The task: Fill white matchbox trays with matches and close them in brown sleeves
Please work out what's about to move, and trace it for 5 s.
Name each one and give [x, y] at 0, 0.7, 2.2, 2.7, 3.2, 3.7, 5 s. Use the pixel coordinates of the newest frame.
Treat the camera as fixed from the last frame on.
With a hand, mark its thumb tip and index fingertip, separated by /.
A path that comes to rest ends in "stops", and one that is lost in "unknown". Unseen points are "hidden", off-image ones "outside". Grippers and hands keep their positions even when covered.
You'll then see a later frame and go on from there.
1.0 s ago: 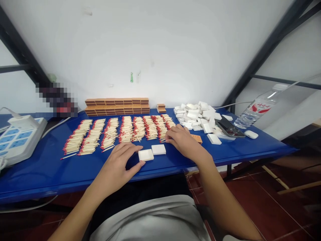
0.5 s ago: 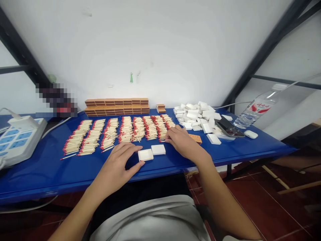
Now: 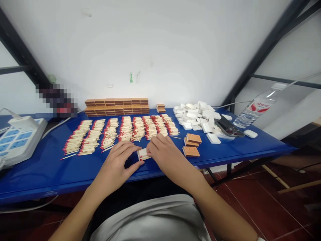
right hand: [151, 150]/[151, 154] [167, 136]/[166, 138] [169, 136]/[169, 139] [168, 137]/[167, 139] [167, 138]/[166, 138] [168, 139]/[168, 141] [169, 138]/[170, 142]

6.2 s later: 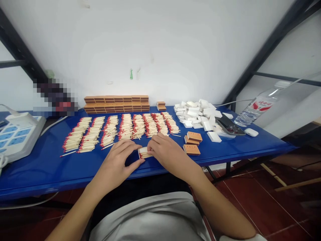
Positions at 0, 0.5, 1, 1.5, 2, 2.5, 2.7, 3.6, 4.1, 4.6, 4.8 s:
red-tipped match: hidden [166, 141] [165, 138] [165, 138] [145, 154] hidden hidden hidden hidden hidden hidden
red-tipped match: hidden hidden hidden hidden hidden hidden hidden [165, 138] [153, 146] hidden hidden
right hand: [150, 150]/[150, 155] [169, 138]/[171, 142] [168, 136]/[168, 139] [168, 135]/[169, 139] [148, 149]/[150, 154] [170, 136]/[170, 137] [169, 135]/[168, 138] [169, 136]/[170, 140] [157, 143]/[159, 148] [155, 144]/[155, 148] [169, 135]/[169, 137]

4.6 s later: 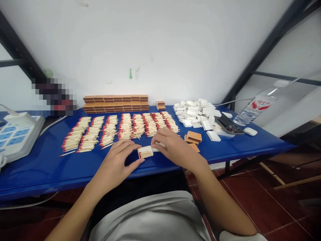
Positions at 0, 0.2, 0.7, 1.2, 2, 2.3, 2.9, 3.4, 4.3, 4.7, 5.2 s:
right hand: [154, 143]/[155, 147] [168, 134]/[168, 136] [166, 134]/[167, 137] [166, 134]/[168, 138] [166, 135]/[165, 137] [167, 134]/[165, 135] [169, 135]/[170, 138] stops

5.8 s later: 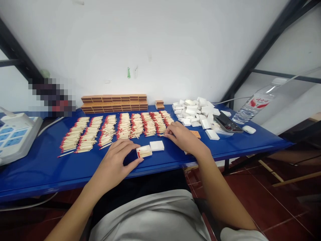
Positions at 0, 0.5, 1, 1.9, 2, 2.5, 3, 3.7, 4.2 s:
red-tipped match: [162, 135] [164, 137] [153, 145] hidden hidden hidden hidden hidden hidden
right hand: [165, 134]/[168, 137] [167, 135]/[170, 139] [158, 143]/[160, 146] [170, 132]/[166, 133] [169, 133]/[165, 134] [166, 132]/[165, 134] [166, 133]/[166, 135] [166, 132]/[166, 135] [162, 134]/[165, 137]

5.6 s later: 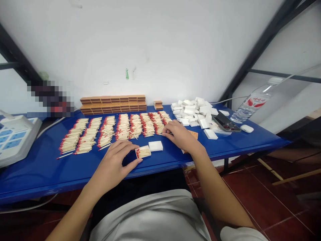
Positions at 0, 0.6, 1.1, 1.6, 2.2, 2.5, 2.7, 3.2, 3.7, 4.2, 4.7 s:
red-tipped match: [160, 135] [161, 135] [142, 152] hidden hidden hidden hidden hidden hidden hidden hidden
red-tipped match: hidden hidden hidden hidden [160, 135] [152, 141] [141, 152] hidden hidden hidden hidden
right hand: [164, 133]/[165, 136] [163, 133]/[166, 136] [144, 149]/[147, 152] [161, 134]/[160, 134] [162, 134]/[163, 137] [155, 140]/[157, 143] [143, 151]/[146, 156] [162, 133]/[161, 136] [164, 132]/[160, 133] [163, 133]/[162, 136] [163, 133]/[163, 136]

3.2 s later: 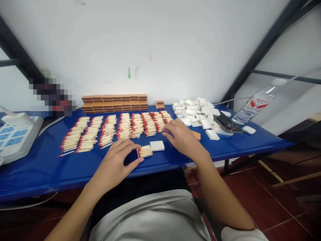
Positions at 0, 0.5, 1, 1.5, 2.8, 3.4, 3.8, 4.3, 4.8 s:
right hand: [164, 133]/[162, 136] [165, 132]/[162, 133] [165, 133]/[164, 135] [165, 133]/[165, 136] [164, 134]/[166, 138] [149, 143]/[150, 148] [166, 131]/[162, 134] [166, 131]/[162, 134] [165, 132]/[166, 136]

